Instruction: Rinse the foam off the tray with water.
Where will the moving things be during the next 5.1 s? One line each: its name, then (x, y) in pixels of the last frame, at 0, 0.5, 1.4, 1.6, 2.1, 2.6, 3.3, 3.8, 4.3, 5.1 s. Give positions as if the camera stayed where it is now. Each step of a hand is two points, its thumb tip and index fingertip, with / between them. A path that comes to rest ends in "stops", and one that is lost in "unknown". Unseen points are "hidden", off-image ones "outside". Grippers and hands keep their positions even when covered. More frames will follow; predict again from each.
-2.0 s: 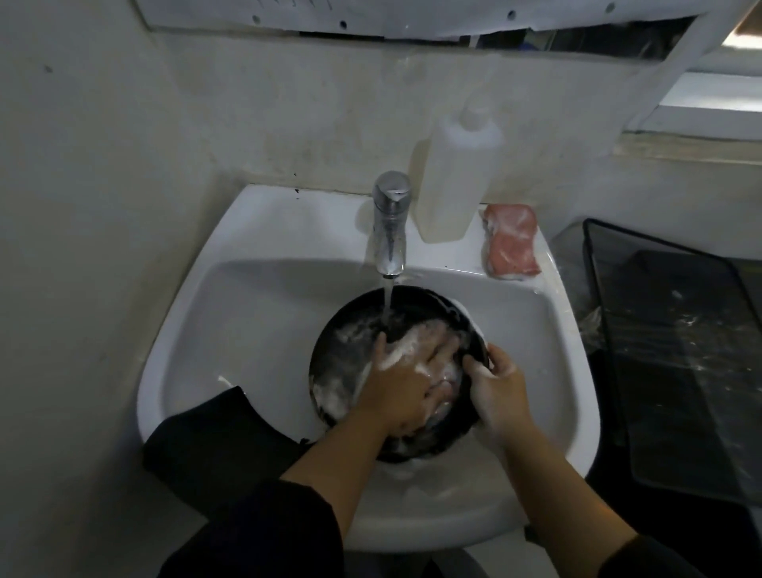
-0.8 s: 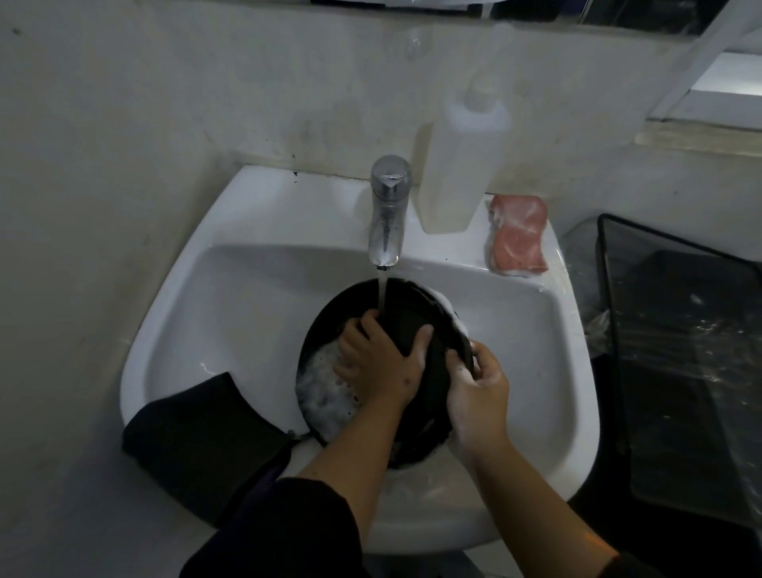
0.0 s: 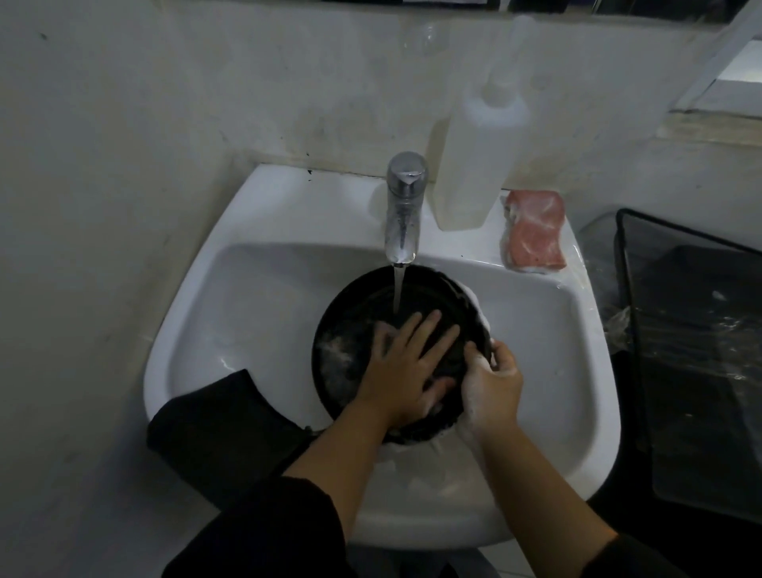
round black tray: (402, 354) (408, 358) (423, 363) (416, 361) (396, 370) (386, 373) (385, 361) (359, 349) (433, 334) (419, 383)
left hand: (450, 380)/(452, 328) (418, 344)/(404, 299) (452, 413)/(433, 350) (446, 417)/(440, 350) (399, 346)/(381, 300) (316, 326)/(328, 309) (319, 323)/(324, 296) (288, 332)/(283, 306) (336, 321)/(378, 359) (356, 321)/(394, 331)
right hand: (465, 346)/(460, 342) (473, 352)/(469, 350) (484, 353)/(482, 355) (481, 353)/(478, 353) (460, 344)/(455, 344) (437, 334)/(444, 315) (364, 328)/(383, 282) (412, 346)/(433, 324) (486, 315)/(476, 295) (390, 303)/(398, 277)

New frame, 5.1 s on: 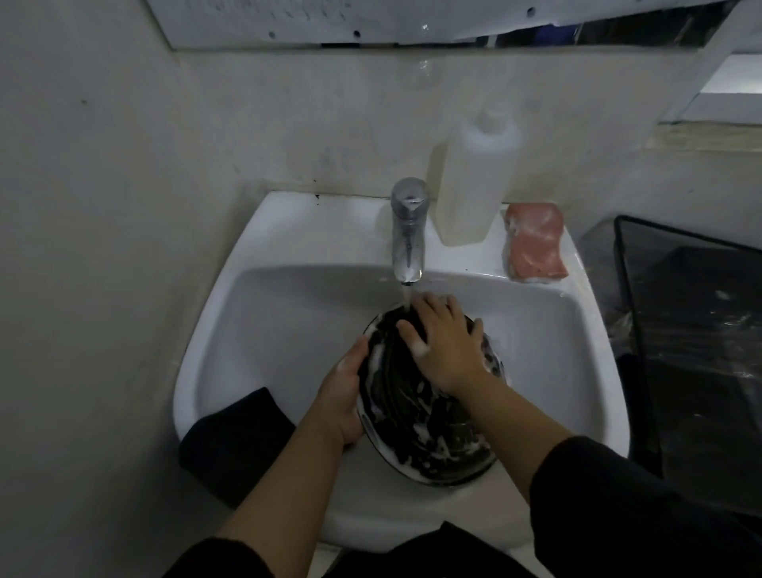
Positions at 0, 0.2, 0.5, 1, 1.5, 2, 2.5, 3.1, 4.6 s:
round black tray: (431, 393) (425, 380) (434, 383) (387, 356) (429, 352) (453, 365) (455, 368) (404, 378) (410, 381)
left hand: (368, 337)/(405, 344) (356, 325)/(394, 331) (364, 327)/(394, 329) (315, 319)/(355, 325) (443, 347)/(414, 307) (441, 349)/(403, 310) (382, 324)/(384, 333) (341, 312)/(358, 322) (356, 317)/(374, 327)
right hand: (400, 318)/(406, 292) (370, 353)/(358, 321) (377, 346)/(368, 323) (443, 290)/(437, 319) (507, 311)/(487, 326) (540, 336)/(526, 351) (541, 331)/(516, 349) (426, 288)/(429, 298) (404, 294)/(417, 291)

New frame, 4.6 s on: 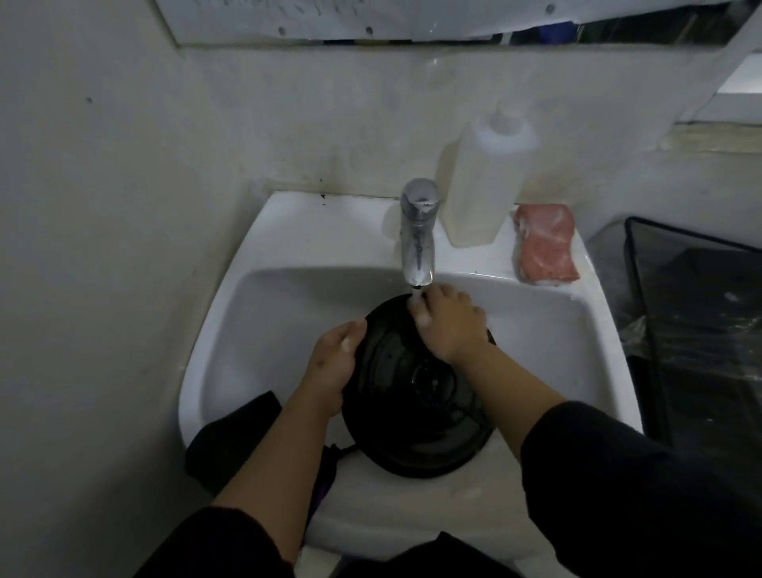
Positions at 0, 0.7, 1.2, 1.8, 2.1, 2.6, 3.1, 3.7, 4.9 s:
round black tray: (419, 385) (416, 390) (398, 377) (391, 374) (399, 372) (402, 373) (415, 372) (457, 376) (456, 384)
left hand: (364, 320)/(382, 330) (348, 334)/(369, 343) (319, 334)/(336, 337) (306, 340)/(318, 339) (315, 336)/(338, 342) (325, 329)/(349, 341) (353, 310)/(371, 321) (489, 347)/(459, 295) (471, 413)/(429, 356)
right hand: (413, 297)/(425, 293) (384, 336)/(396, 299) (403, 304)/(422, 289) (399, 298)/(417, 291) (386, 298)/(427, 293) (378, 302)/(421, 291) (470, 299)/(477, 320) (524, 316)/(509, 351) (529, 343)/(515, 362)

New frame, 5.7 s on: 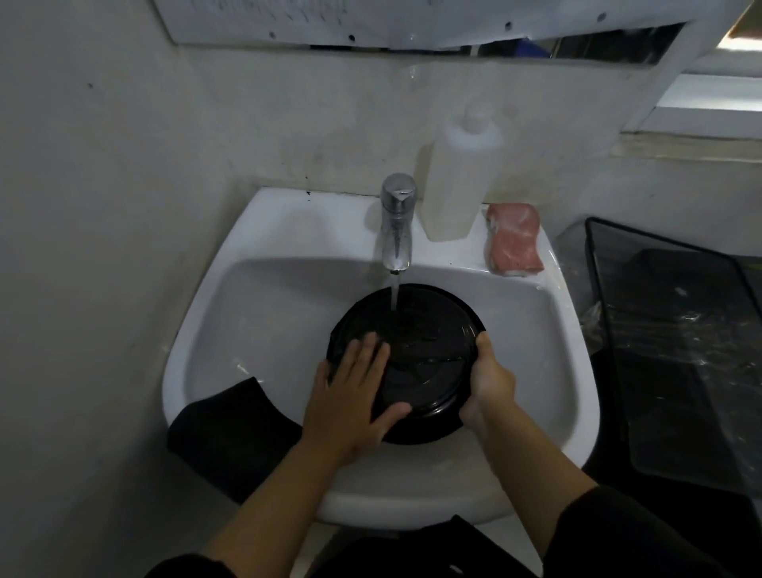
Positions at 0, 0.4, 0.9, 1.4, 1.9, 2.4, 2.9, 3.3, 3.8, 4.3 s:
round black tray: (407, 364) (386, 359) (430, 362) (459, 354) (419, 374) (392, 359) (374, 361) (340, 354) (331, 350) (336, 358)
left hand: (414, 406)/(391, 341) (404, 377)/(394, 334) (373, 328)/(345, 318) (376, 322)/(406, 351) (365, 340)/(390, 339) (326, 328)/(348, 328) (318, 331)/(329, 324) (304, 327)/(290, 306) (319, 331)/(294, 293) (314, 340)/(284, 302)
right hand: (473, 331)/(458, 350) (452, 330)/(433, 348) (491, 340)/(472, 354) (522, 306)/(505, 334) (431, 388)/(419, 363) (347, 384)/(342, 337) (363, 361)/(389, 316) (368, 425)/(361, 402) (401, 194)/(396, 220) (395, 217)/(389, 212)

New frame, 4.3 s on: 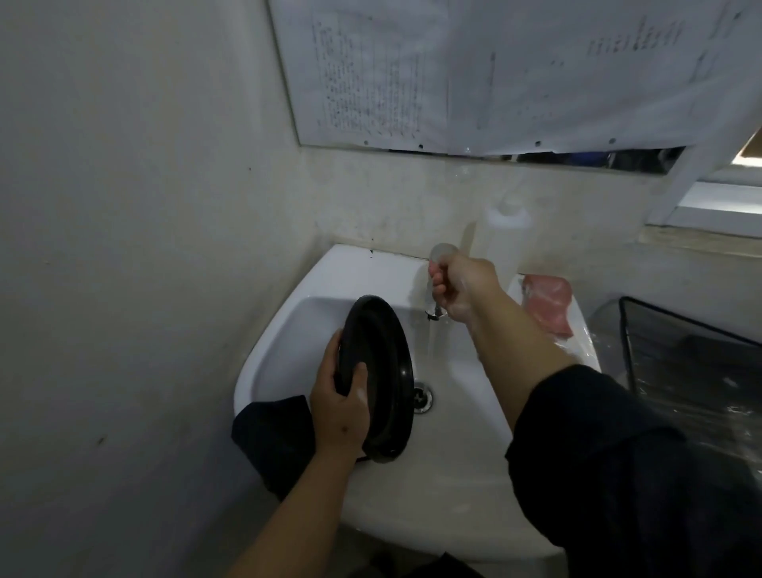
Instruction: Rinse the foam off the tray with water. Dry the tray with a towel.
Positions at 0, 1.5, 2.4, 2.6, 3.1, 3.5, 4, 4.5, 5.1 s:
round black tray: (376, 379) (419, 424) (451, 404) (443, 408) (433, 403) (408, 409) (388, 402) (383, 394) (408, 383)
dark gray towel: (275, 441) (302, 468) (377, 419) (400, 383) (447, 397) (424, 408) (409, 397) (355, 377) (425, 460)
left hand: (361, 360)/(342, 327) (298, 415)/(286, 427) (345, 291)/(341, 295) (365, 284)/(366, 287) (482, 433)/(495, 403) (465, 393)/(471, 337) (424, 375)/(415, 316) (375, 356)/(363, 301) (460, 460)/(473, 414)
right hand: (438, 273)/(433, 268) (483, 402)/(478, 403) (524, 385)/(519, 386) (515, 376)/(503, 369) (533, 380)/(497, 367) (513, 368)/(474, 355) (491, 350)/(453, 340) (494, 352)/(453, 343) (516, 363)/(468, 354)

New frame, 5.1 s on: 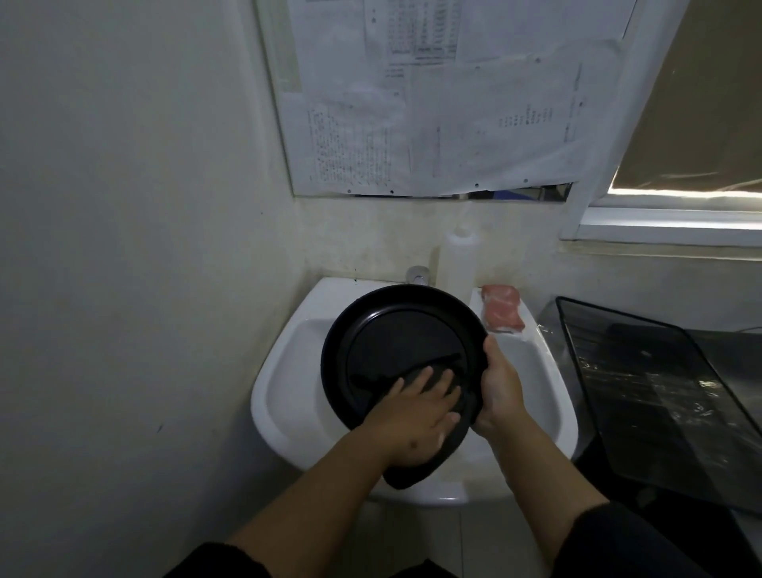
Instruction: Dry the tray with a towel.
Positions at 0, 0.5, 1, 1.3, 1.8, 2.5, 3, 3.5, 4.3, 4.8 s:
round black tray: (405, 365) (400, 361) (378, 389) (387, 398) (401, 361) (407, 371) (424, 360) (414, 378) (384, 363) (405, 359)
dark gray towel: (426, 420) (382, 408) (384, 350) (407, 363) (366, 365) (385, 394) (410, 399) (447, 356) (424, 425) (436, 402)
left hand: (454, 409)/(458, 379) (399, 385)/(365, 345) (413, 339)/(384, 291) (426, 361)/(415, 317) (376, 352)/(342, 315) (323, 336)/(362, 344) (334, 329)/(369, 333) (332, 347)/(350, 342) (305, 345)/(324, 345) (326, 359)/(356, 357)
right hand: (484, 334)/(448, 337) (479, 328)/(447, 328) (450, 333)/(423, 331) (460, 340)/(433, 337) (469, 318)/(443, 320) (470, 326)/(447, 334) (369, 379)/(362, 345) (437, 350)/(429, 317) (402, 446)/(404, 420) (421, 356)/(434, 382)

